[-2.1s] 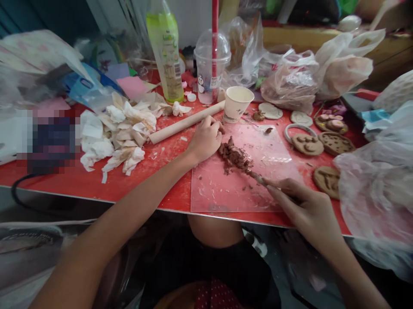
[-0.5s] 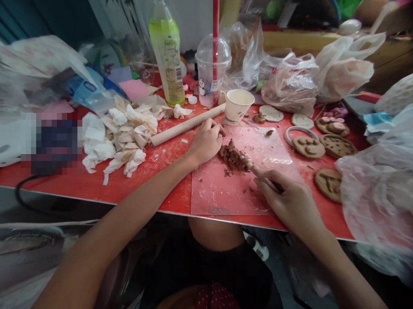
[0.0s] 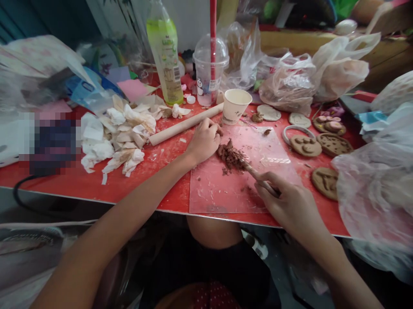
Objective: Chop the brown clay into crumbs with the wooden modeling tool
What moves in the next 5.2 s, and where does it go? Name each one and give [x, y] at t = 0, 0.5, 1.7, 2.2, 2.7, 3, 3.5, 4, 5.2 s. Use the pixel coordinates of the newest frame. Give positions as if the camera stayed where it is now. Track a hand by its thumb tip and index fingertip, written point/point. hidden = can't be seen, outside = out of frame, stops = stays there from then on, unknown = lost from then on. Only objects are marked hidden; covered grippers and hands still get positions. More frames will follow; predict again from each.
wooden modeling tool: [256, 175] [281, 167] [275, 177] [263, 172] [249, 171] [262, 167] [252, 175] [263, 171] [250, 167]
right hand: [257, 185]/[256, 185] [283, 182]/[280, 176] [280, 183]/[279, 185] [265, 170]/[265, 176] [249, 177]/[247, 176] [261, 173]/[259, 175] [250, 178]/[248, 180] [263, 177]/[262, 181] [252, 173]/[251, 174]

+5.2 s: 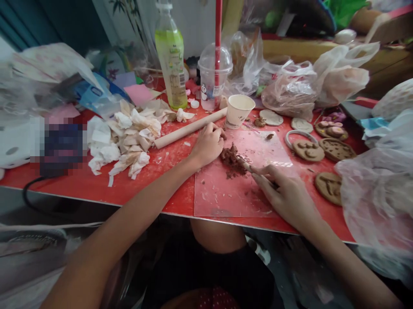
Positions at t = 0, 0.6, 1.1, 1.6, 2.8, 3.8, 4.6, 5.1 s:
wooden modeling tool: [254, 171] [256, 179] [274, 175] [260, 179] [260, 156] [283, 166] [264, 163] [263, 166]
right hand: [256, 176]/[255, 177] [255, 184]/[252, 181] [275, 182]/[272, 174] [258, 181]/[262, 188] [261, 161]/[267, 165] [284, 170]/[292, 175] [262, 164]/[269, 168] [264, 173]/[268, 177]

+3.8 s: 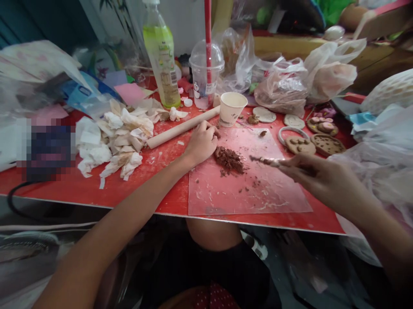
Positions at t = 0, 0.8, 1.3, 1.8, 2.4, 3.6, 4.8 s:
wooden modeling tool: [274, 163] [257, 160] [256, 164] [255, 160] [261, 168] [266, 171] [257, 162]
right hand: [276, 167]/[284, 172] [254, 161]/[262, 165] [257, 170]/[261, 175] [256, 163]/[263, 167] [260, 169]/[275, 177] [268, 172]/[279, 180] [251, 163]/[259, 171]

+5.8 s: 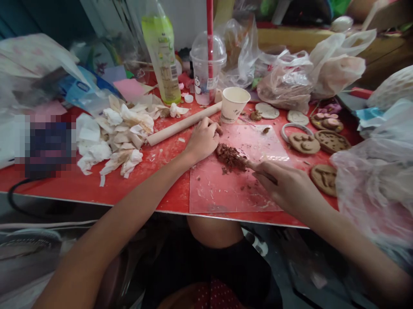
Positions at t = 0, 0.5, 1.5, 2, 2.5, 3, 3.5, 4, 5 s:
wooden modeling tool: [256, 168] [268, 159] [262, 177] [269, 177] [261, 171] [257, 168] [259, 153] [253, 164] [275, 160]
translucent plastic sheet: [243, 170] [243, 170] [243, 170] [243, 170] [243, 170] [243, 170] [243, 170] [243, 170] [253, 171]
left hand: [215, 133]/[220, 133] [215, 134]/[221, 134] [214, 133]/[221, 135] [215, 134]/[221, 134] [214, 134]/[221, 135] [213, 129]/[220, 130] [213, 125]/[219, 125] [214, 120]/[219, 122] [207, 107]/[220, 116]
right hand: [256, 173]/[250, 171] [268, 166]/[267, 165] [265, 179]/[264, 184] [276, 179]/[279, 186] [257, 170]/[264, 178] [258, 165]/[263, 174] [262, 158]/[266, 162] [257, 170]/[254, 168] [279, 171]/[273, 166]

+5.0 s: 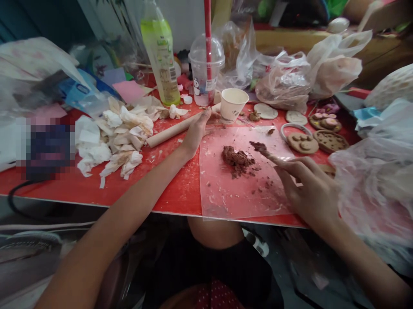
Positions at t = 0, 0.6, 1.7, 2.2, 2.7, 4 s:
wooden modeling tool: [274, 160] [261, 170] [275, 165] [265, 167] [259, 165] [235, 205]
pile of brown clay: [237, 160] [238, 159] [237, 160] [236, 160] [233, 157] [228, 166]
translucent plastic sheet: [252, 172] [242, 175] stops
left hand: [205, 108]/[219, 117] [212, 109]/[221, 119] [217, 113]/[222, 121] [213, 107]/[220, 117] [211, 110]/[214, 119] [201, 120]/[207, 117]
right hand: [278, 171]/[272, 166] [264, 178]/[256, 174] [280, 165]/[281, 169] [271, 168]/[274, 172] [264, 165]/[266, 172] [229, 228]/[242, 208]

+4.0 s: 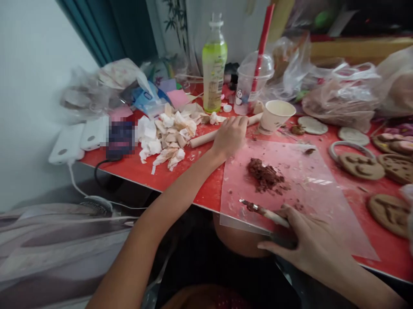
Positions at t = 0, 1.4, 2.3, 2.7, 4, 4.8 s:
wooden modeling tool: [268, 215] [288, 182] [291, 178] [289, 176] [287, 178] [285, 176]
left hand: [242, 127]/[247, 125] [252, 135]/[251, 134] stops
right hand: [260, 235]/[275, 219] [287, 182]/[277, 179] [297, 180]/[301, 182] [289, 176]/[292, 179] [286, 180]/[289, 186] [285, 178]/[290, 187]

